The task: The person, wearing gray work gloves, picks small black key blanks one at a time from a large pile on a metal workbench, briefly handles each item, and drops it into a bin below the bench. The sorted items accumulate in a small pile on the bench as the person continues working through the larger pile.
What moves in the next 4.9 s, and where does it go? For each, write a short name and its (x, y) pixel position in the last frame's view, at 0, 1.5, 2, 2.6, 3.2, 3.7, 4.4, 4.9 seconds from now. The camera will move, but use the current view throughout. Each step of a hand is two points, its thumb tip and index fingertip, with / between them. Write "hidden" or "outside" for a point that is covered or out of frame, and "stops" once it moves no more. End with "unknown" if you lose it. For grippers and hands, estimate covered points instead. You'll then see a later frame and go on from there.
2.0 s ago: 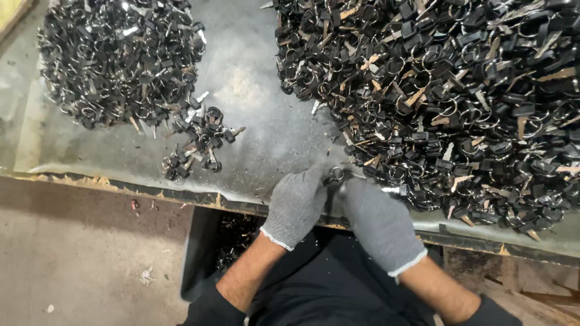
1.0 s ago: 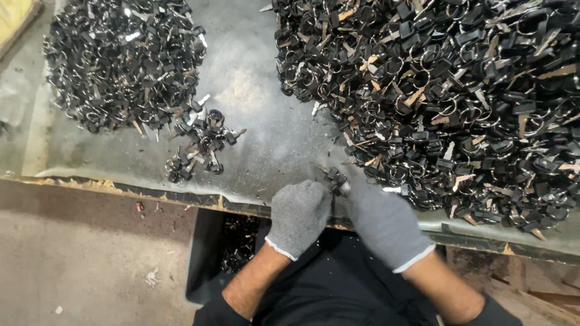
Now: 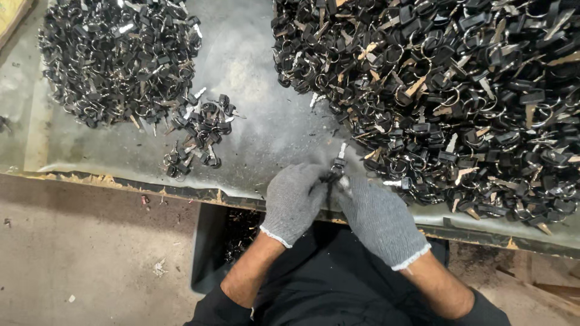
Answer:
black-headed key pair on ring: (336, 168) (332, 175) (331, 175) (321, 188) (326, 185) (330, 174) (331, 167) (329, 175)
small metal hand tool: (344, 183) hidden (334, 190) (343, 189) (343, 209) (339, 187) (336, 180) (337, 180)
left hand: (323, 186)/(324, 172) (318, 193)/(313, 190) (322, 196)/(314, 195) (325, 215)/(324, 199) (319, 196)/(310, 175) (324, 191)/(321, 182) (320, 184)/(321, 180) (318, 186)/(319, 176)
right hand: (340, 197)/(353, 160) (345, 200)/(351, 192) (343, 195)/(347, 186) (341, 201)/(350, 173) (346, 221)/(354, 204) (339, 205)/(349, 184) (350, 189)/(348, 156) (350, 190)/(351, 183)

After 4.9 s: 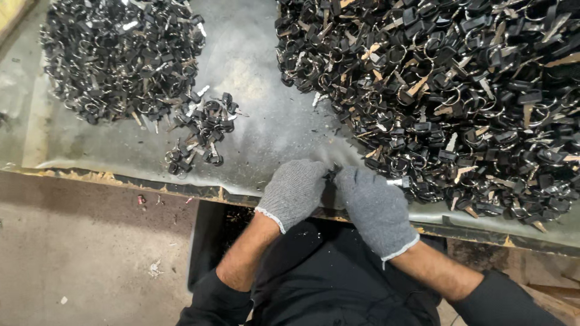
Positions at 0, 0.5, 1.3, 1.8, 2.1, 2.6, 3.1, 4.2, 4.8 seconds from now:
black-headed key pair on ring: (333, 172) (335, 167) (334, 165) (334, 164) (340, 159) (332, 159) (334, 167) (228, 124) (228, 124)
small metal hand tool: (340, 177) (341, 177) (336, 174) (337, 171) hidden hidden hidden (343, 177) (352, 182)
left hand: (321, 183)/(322, 173) (324, 180)/(322, 167) (319, 179)/(322, 169) (318, 178)/(322, 165) (318, 181)/(323, 170) (317, 178)/(324, 162) (320, 184)/(316, 179) (338, 132)/(343, 119) (338, 174)/(335, 158)
right hand: (352, 187)/(354, 180) (342, 190)/(355, 180) (343, 184)/(351, 171) (342, 181)/(353, 177) (345, 178)/(354, 174) (343, 186)/(349, 168) (340, 193)/(351, 181) (339, 193)/(348, 152) (347, 197)/(357, 162)

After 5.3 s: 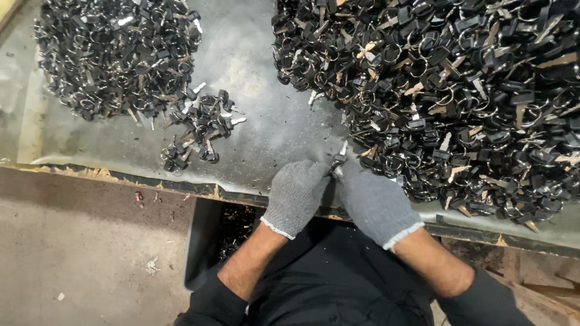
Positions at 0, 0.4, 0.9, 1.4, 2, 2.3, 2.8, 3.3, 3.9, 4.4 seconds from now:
black-headed key pair on ring: (339, 159) (334, 162) (329, 172) (326, 165) (332, 170) (338, 172) (334, 166) (328, 159) (333, 167) (326, 155)
small metal hand tool: (338, 171) (335, 177) (335, 183) (341, 185) (348, 187) (337, 197) (338, 173) hidden hidden hidden
left hand: (322, 178)/(324, 167) (320, 183)/(324, 166) (322, 186)/(316, 188) (328, 173)/(324, 159) (329, 178)/(327, 164) (335, 178)/(334, 168) (324, 178)/(323, 170) (323, 177)/(323, 168) (319, 183)/(318, 173) (310, 181)/(323, 159)
right hand: (340, 185)/(350, 170) (337, 188)/(344, 176) (345, 192)/(351, 184) (325, 218)/(330, 192) (349, 199)/(359, 184) (342, 206)/(347, 194) (341, 189)/(350, 181) (341, 183)/(350, 180) (336, 184)/(344, 172) (341, 189)/(343, 175)

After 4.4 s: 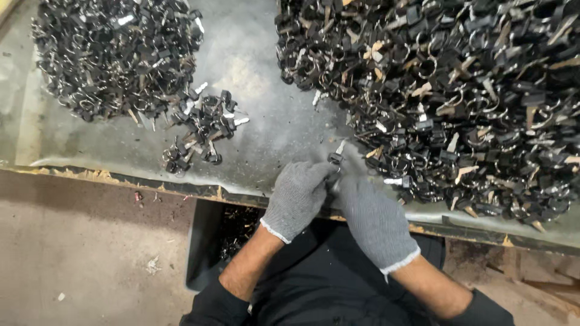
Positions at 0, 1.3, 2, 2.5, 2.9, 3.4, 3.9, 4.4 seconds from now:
black-headed key pair on ring: (335, 158) (255, 133) (236, 124) stops
black-headed key pair on ring: hidden hidden (333, 163) (339, 160) (341, 170) (336, 162) (343, 166) (342, 172)
small metal hand tool: hidden hidden (352, 186) (349, 184) (347, 182) (347, 177) (339, 185) (343, 189)
left hand: (319, 185)/(332, 163) (346, 163)/(345, 157) (334, 181)/(332, 161) (329, 179)/(328, 173) (327, 184)/(328, 174) (325, 184)/(326, 177) (325, 185)/(332, 168) (326, 187)/(322, 184)
right hand: (350, 193)/(353, 178) (356, 198)/(361, 190) (349, 199)/(358, 178) (363, 191)/(360, 177) (349, 190)/(356, 166) (346, 193)/(352, 158) (347, 188)/(354, 180) (350, 203)/(354, 193)

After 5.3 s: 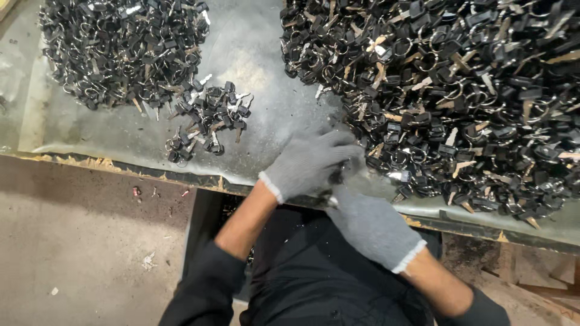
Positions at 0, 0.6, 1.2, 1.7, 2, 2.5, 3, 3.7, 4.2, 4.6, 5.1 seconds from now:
black-headed key pair on ring: (337, 174) (343, 165) (342, 166) (345, 160) (346, 157) (344, 159) (337, 174) (236, 139) stops
black-headed key pair on ring: hidden (335, 138) (335, 138) (335, 138) (335, 138) (335, 138) (335, 138) (326, 138) (340, 160) (334, 159) (339, 173)
small metal hand tool: (333, 201) hidden hidden hidden hidden (342, 176) (341, 176) (340, 175) (343, 176) (345, 178) (348, 179)
left hand: (340, 174)/(354, 156) (335, 174)/(331, 170) (331, 179)/(332, 172) (329, 175)/(332, 165) (330, 178)/(338, 162) (326, 179)/(332, 160) (326, 186)/(324, 184) (322, 142)/(313, 119) (329, 178)/(328, 171) (328, 175)/(332, 163) (329, 178)/(322, 177)
right hand: (334, 212)/(343, 198) (345, 183)/(359, 177) (349, 183)/(357, 175) (349, 184)/(359, 177) (355, 176)/(361, 172) (340, 184)/(348, 177) (350, 189)/(354, 186) (338, 185)/(345, 171) (346, 185)/(353, 176) (346, 187)/(352, 178) (352, 192)/(361, 185)

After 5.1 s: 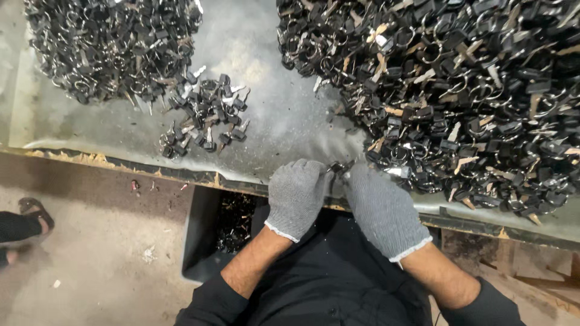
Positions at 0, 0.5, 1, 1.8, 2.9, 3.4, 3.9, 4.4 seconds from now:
black-headed key pair on ring: (337, 168) (331, 166) (337, 154) (338, 154) hidden hidden hidden hidden
left hand: (327, 175)/(320, 174) (326, 182)/(317, 173) (323, 172)/(320, 157) (319, 171)/(323, 152) (321, 174)/(329, 165) (326, 173)/(321, 170) (321, 178)/(330, 162) (325, 177)/(331, 164)
right hand: (351, 189)/(360, 182) (341, 191)/(348, 159) (351, 190)/(364, 181) (348, 178)/(355, 163) (348, 184)/(351, 179) (340, 183)/(352, 168) (344, 186)/(348, 183) (345, 177)/(353, 166)

